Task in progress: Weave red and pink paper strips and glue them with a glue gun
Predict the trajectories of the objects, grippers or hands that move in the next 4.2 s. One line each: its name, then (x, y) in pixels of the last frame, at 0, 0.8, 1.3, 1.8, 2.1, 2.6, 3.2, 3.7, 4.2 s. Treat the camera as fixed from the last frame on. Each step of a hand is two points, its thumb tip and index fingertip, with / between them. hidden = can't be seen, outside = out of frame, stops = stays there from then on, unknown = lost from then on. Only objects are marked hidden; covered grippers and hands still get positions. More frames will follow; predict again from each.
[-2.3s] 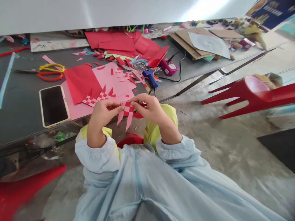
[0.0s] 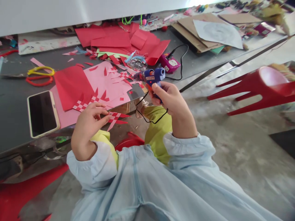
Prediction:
blue hot glue gun: (153, 77) (122, 89) (122, 89) (123, 90) (121, 91) (120, 90) (122, 90) (142, 80) (137, 78)
woven red and pink paper fish: (114, 117) (112, 120) (112, 119) (112, 120) (112, 120) (111, 119) (111, 119) (114, 114) (115, 107)
left hand: (112, 116)/(110, 118) (109, 119)/(109, 121) (110, 118)/(109, 122) (109, 118)/(109, 122) (109, 118)/(109, 122) (109, 118)/(109, 123) (109, 117)/(108, 123) (109, 114)/(108, 116) (110, 109)/(108, 111)
right hand: (151, 84)/(153, 93) (128, 92)/(136, 104) (127, 92)/(135, 104) (127, 93)/(137, 104) (126, 95)/(135, 105) (125, 94)/(134, 106) (127, 95)/(137, 106) (148, 89)/(143, 84) (141, 86)/(144, 76)

